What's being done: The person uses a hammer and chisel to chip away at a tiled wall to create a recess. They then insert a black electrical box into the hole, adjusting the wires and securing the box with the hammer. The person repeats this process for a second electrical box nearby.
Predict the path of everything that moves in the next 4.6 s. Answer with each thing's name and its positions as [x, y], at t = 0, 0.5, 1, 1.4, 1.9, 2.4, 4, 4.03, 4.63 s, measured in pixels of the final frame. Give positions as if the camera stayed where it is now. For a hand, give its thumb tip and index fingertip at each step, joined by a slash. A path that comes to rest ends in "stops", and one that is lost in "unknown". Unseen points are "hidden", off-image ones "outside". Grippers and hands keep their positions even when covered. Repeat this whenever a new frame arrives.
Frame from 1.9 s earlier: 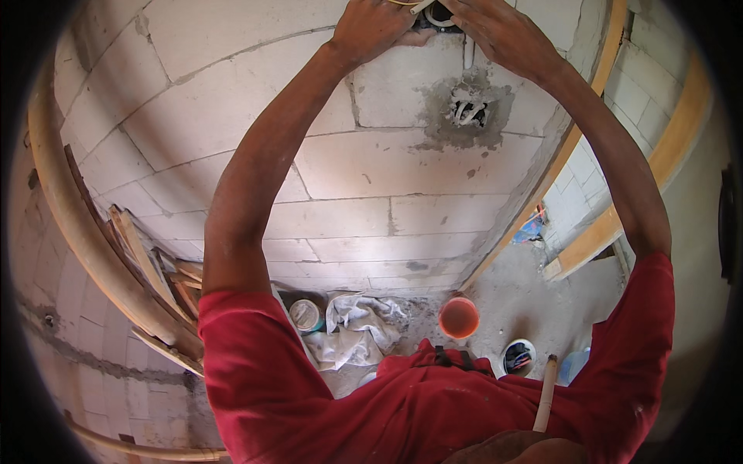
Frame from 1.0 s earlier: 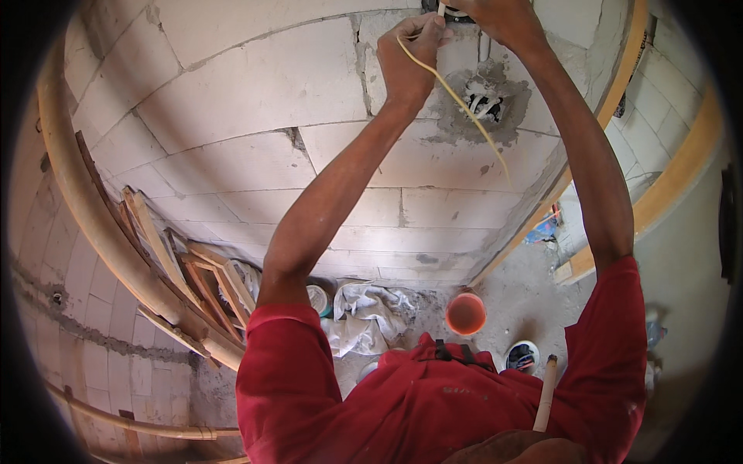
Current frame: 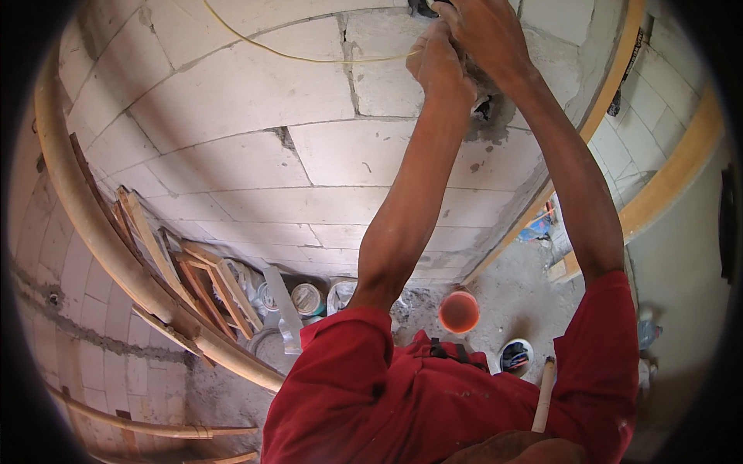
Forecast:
thin yellow wire: [342, 61] [389, 78] [483, 95] [355, 98] [398, 33] [371, 50] [356, 87] [355, 89] [434, 10]
left hand: [441, 21]/[447, 23] [465, 62]/[444, 14] [406, 12]/outside [425, 0]/outside [423, 10]/[419, 4] [404, 13]/[425, 0] [423, 15]/[418, 2] [422, 16]/[418, 3] [428, 16]/[426, 4]
right hand: [446, 5]/outside [462, 19]/[455, 0] [467, 8]/outside [453, 3]/outside outside [432, 49]/[430, 44] [447, 106]/[445, 79] [448, 101]/[442, 76] [463, 43]/[455, 28]

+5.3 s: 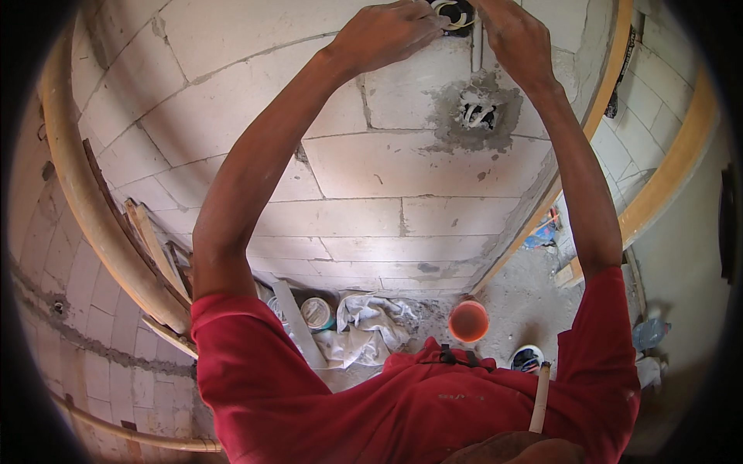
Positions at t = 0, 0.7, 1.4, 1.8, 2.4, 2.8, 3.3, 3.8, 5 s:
thin yellow wire: [456, 14] [453, 67] [445, 29] [447, 32] [468, 22] [458, 25] hidden hidden hidden
left hand: [431, 39]/[450, 22] [428, 41]/[438, 44] [444, 34]/[475, 33] [443, 49]/[429, 34] [462, 29]/[449, 2] [438, 15]/[430, 12] unknown
right hand: [487, 8]/outside [458, 2]/outside [471, 34]/[441, 11] [475, 41]/[453, 24] [503, 4]/outside [496, 36]/[507, 25] [529, 117]/[526, 108] [555, 377]/[553, 380] [531, 376]/[536, 371]

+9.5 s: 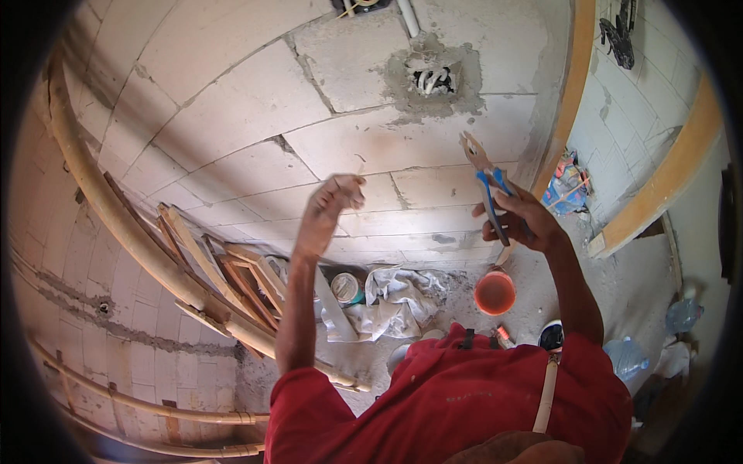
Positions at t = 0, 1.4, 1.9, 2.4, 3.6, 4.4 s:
blue-handled pliers: [489, 176] [560, 353] hidden hidden hidden hidden
left hand: [349, 190]/[359, 186] [481, 348]/[475, 355] [455, 286]/[455, 296] [304, 29]/[294, 14] [348, 18]/outside [359, 16]/outside
right hand: [496, 194]/[482, 183] [550, 352]/[558, 361] [536, 267]/[532, 272] [387, 2]/[390, 17] outside outside

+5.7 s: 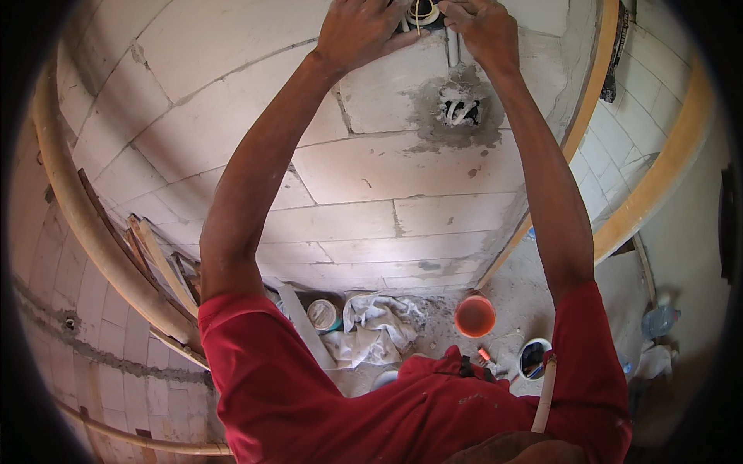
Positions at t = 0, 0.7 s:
left hand: [420, 34]/outside [399, 39]/outside

